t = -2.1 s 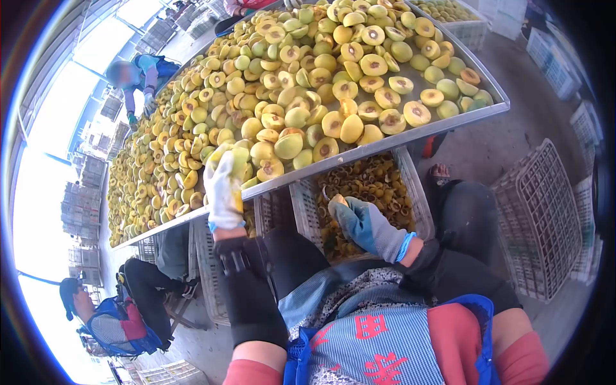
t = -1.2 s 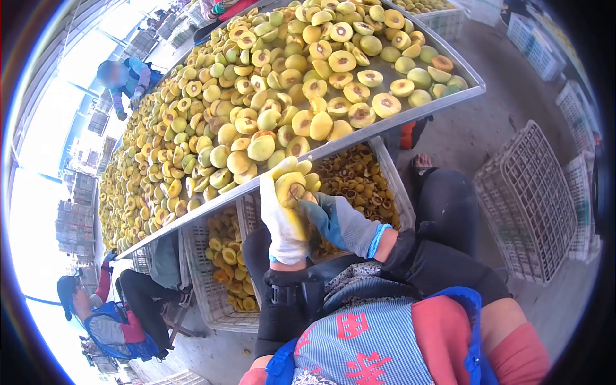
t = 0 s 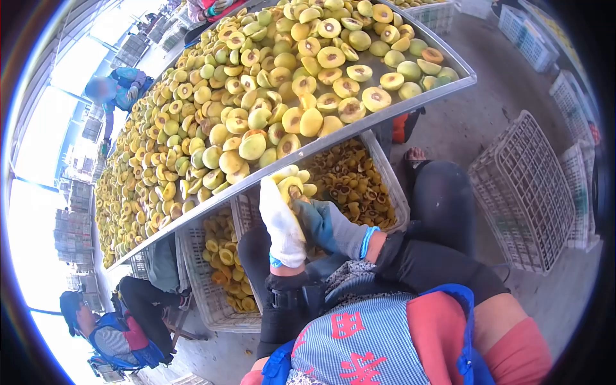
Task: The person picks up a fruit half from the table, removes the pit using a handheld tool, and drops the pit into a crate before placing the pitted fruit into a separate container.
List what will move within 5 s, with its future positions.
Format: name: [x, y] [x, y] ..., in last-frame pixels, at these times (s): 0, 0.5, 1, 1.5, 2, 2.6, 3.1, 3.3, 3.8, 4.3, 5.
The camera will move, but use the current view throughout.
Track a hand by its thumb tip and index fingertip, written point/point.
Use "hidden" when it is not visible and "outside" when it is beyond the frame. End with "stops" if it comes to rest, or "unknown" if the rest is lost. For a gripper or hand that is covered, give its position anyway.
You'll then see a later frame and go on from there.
small metal pitting tool: [302, 200] [306, 198] [306, 203] [305, 198] [306, 205] [304, 206] [301, 210] [299, 212] [295, 217] [307, 194] [302, 196]
yellow peach half: [291, 190] [290, 191] [293, 193] [294, 189] [295, 197] [291, 199] [296, 199] [293, 206] [213, 223] hidden hidden
yellow peach half: hidden hidden hidden hidden hidden hidden hidden hidden hidden [227, 154] [269, 181]
peach pit with yellow flesh: hidden hidden hidden hidden hidden hidden hidden hidden [300, 202] [310, 175] [307, 178]
left hand: [265, 179]/[292, 170] [263, 180]/[292, 166] [265, 180]/[296, 171] [268, 178]/[297, 167] [271, 180]/[293, 173] [269, 184]/[285, 174] [281, 180]/[305, 187] [277, 183]/[299, 194] [194, 211]/[198, 203] [237, 150]/[216, 140] [241, 178]/[264, 161]
right hand: [295, 205]/[287, 217] [298, 205]/[299, 206] [298, 213]/[309, 209] [302, 204]/[296, 210] [297, 211]/[295, 215] [295, 215]/[294, 212] [295, 219]/[289, 232] [297, 214]/[306, 249] [300, 207]/[308, 245] [308, 176]/[304, 210] [307, 179]/[302, 220]

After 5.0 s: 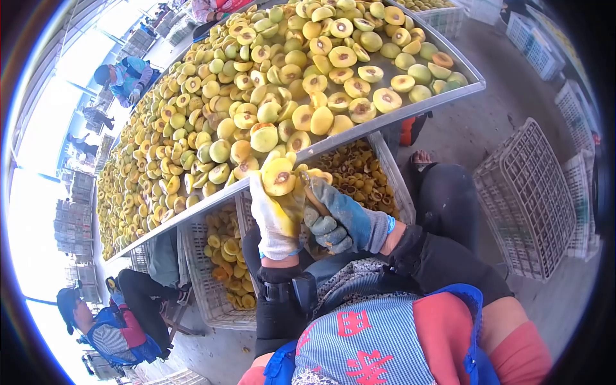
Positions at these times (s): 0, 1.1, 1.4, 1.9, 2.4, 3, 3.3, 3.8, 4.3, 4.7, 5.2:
small metal pitting tool: [312, 193] [307, 205] [317, 186] [318, 194] [309, 206] [307, 225] [300, 217] [319, 217] [308, 204] [301, 205] [300, 186]
yellow peach half: [278, 177] [291, 196] [295, 196] [294, 195] [295, 200] [296, 205] [299, 202] [247, 211] hidden hidden hidden
yellow peach half: hidden hidden hidden hidden hidden hidden hidden hidden hidden [220, 161] [283, 180]
left hand: [251, 173]/[274, 157] [269, 183]/[292, 171] [282, 182]/[292, 167] [271, 184]/[290, 166] [267, 187]/[292, 173] [273, 182]/[305, 186] [274, 177]/[301, 185] [226, 192]/[236, 188] [212, 173]/[195, 175] [226, 163]/[213, 154] [280, 174]/[279, 162]
right hand: [317, 176]/[311, 218] [299, 216]/[297, 216] [306, 199]/[313, 184] [306, 208]/[306, 197] [301, 214]/[297, 217] [305, 209]/[321, 245] [303, 213]/[325, 246] [316, 228]/[330, 230] [305, 212]/[318, 206] [298, 214]/[310, 208] [294, 197]/[299, 196]

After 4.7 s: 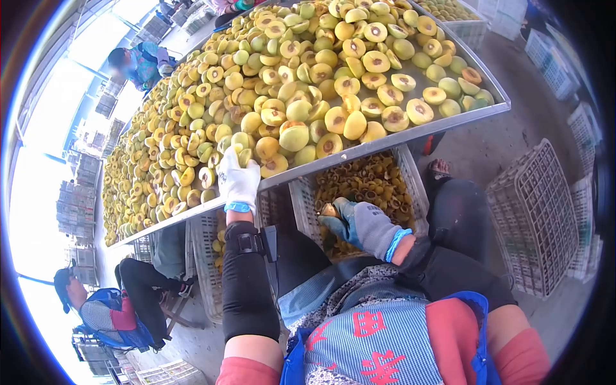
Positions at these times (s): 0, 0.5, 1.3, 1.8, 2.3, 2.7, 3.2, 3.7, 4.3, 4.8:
small metal pitting tool: [329, 210] [334, 191] [339, 200] [345, 194] [346, 199] [343, 210] [333, 225] [308, 249] [309, 231] [321, 206]
yellow peach half: [244, 157] [320, 184] [325, 194] [329, 191] [330, 196] [330, 204] [318, 222] [307, 225] [289, 211] hidden
left hand: [250, 160]/[236, 149] [318, 179]/[315, 165] [304, 179]/[319, 165] [309, 175]/[328, 164] [310, 179]/[326, 168] [312, 183]/[331, 172] [299, 196]/[319, 195] [290, 205]/[315, 209] [263, 192]/[278, 194] [212, 195]/[198, 197]
right hand: [327, 219]/[337, 213] [328, 203]/[331, 201] [332, 208]/[325, 210] [339, 202]/[342, 203] [343, 207]/[345, 206] [338, 219]/[344, 213] [323, 231]/[324, 231] [309, 238]/[312, 268] [313, 234]/[318, 252] [322, 193]/[322, 230]

